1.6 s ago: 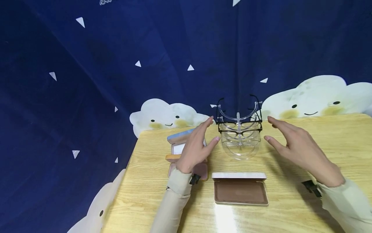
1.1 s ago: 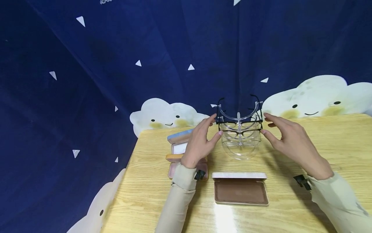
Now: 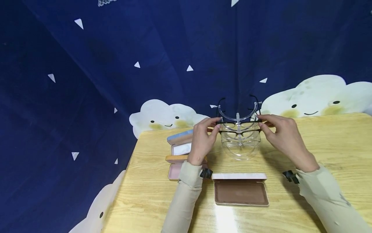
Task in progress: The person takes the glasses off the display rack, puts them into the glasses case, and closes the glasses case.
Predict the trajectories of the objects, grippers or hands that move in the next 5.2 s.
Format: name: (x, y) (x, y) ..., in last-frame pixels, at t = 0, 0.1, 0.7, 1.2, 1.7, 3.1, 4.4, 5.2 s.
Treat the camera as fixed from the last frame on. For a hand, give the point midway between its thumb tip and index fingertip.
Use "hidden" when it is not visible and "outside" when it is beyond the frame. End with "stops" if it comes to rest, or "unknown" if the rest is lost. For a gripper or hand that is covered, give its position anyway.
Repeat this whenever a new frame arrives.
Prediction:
black and gold browline glasses: (238, 124) (239, 123) (240, 122) (242, 123) (245, 125) (246, 127) stops
left hand: (222, 121) (222, 121) (223, 121) (222, 122) (223, 123) (223, 123) (224, 125) (225, 128)
right hand: (260, 120) (260, 119) (261, 119) (265, 118) (264, 121) (266, 127) stops

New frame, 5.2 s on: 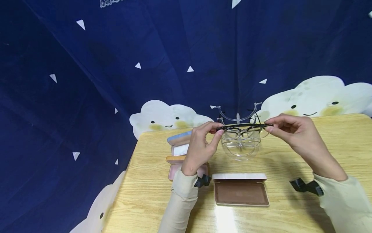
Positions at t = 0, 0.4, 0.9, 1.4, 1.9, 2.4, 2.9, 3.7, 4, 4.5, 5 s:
black and gold browline glasses: (245, 130) (244, 135) (242, 145) (243, 158) (242, 171) (240, 185) (242, 189) (241, 188) (241, 189) (241, 186) (243, 177)
white glasses case with brown lining: (241, 190) (241, 190) (241, 190) (241, 190) (241, 190) (241, 190) (241, 190) (241, 190) (241, 190) (241, 182) (243, 173)
left hand: (225, 129) (225, 133) (223, 145) (223, 159) (222, 171) (221, 184) (223, 188) (224, 186) (223, 187) (224, 182) (227, 173)
right hand: (266, 126) (267, 132) (265, 142) (266, 154) (265, 167) (263, 180) (263, 185) (262, 185) (262, 187) (262, 184) (264, 175)

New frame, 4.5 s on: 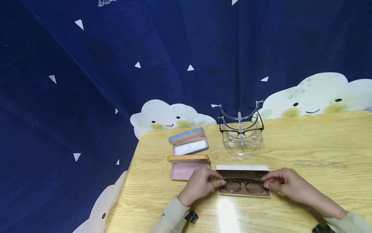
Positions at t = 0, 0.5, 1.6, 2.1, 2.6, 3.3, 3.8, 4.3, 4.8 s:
black and gold browline glasses: (243, 185) (246, 176) (245, 177) (245, 177) (245, 177) (245, 177) hidden hidden hidden
white glasses case with brown lining: (244, 181) (245, 172) (245, 173) (245, 172) (246, 173) (246, 175) stops
left hand: (226, 181) (229, 172) (219, 161) (223, 160) (223, 162) (224, 168) (225, 176) (223, 166) (219, 145)
right hand: (265, 183) (266, 174) (272, 162) (267, 160) (265, 161) (266, 166) (267, 174) (267, 168) (273, 147)

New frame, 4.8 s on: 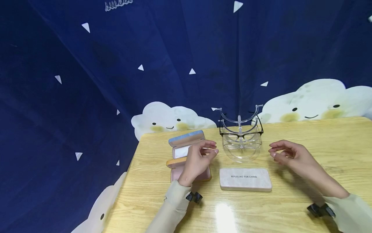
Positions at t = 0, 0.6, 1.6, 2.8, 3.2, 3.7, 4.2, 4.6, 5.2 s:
left hand: (219, 147) (221, 134) (225, 132) (224, 131) (223, 130) (224, 131) (223, 132) (221, 128) (220, 126)
right hand: (272, 151) (272, 137) (261, 132) (265, 130) (269, 129) (272, 131) (278, 133) (276, 127) (272, 128)

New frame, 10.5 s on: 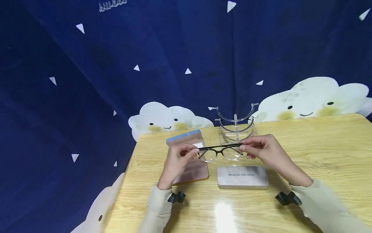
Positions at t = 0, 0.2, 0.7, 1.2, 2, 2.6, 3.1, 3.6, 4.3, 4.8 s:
black rectangular-frame glasses: (219, 152) (211, 159) (197, 165) (190, 168) (189, 170) (188, 171) stops
left hand: (200, 150) (193, 158) (181, 167) (174, 169) (173, 172) (172, 172) (172, 171) (166, 158) (171, 162) (171, 166)
right hand: (241, 147) (232, 154) (217, 158) (209, 161) (207, 163) (204, 165) (205, 166) (206, 156) (200, 158) (202, 165)

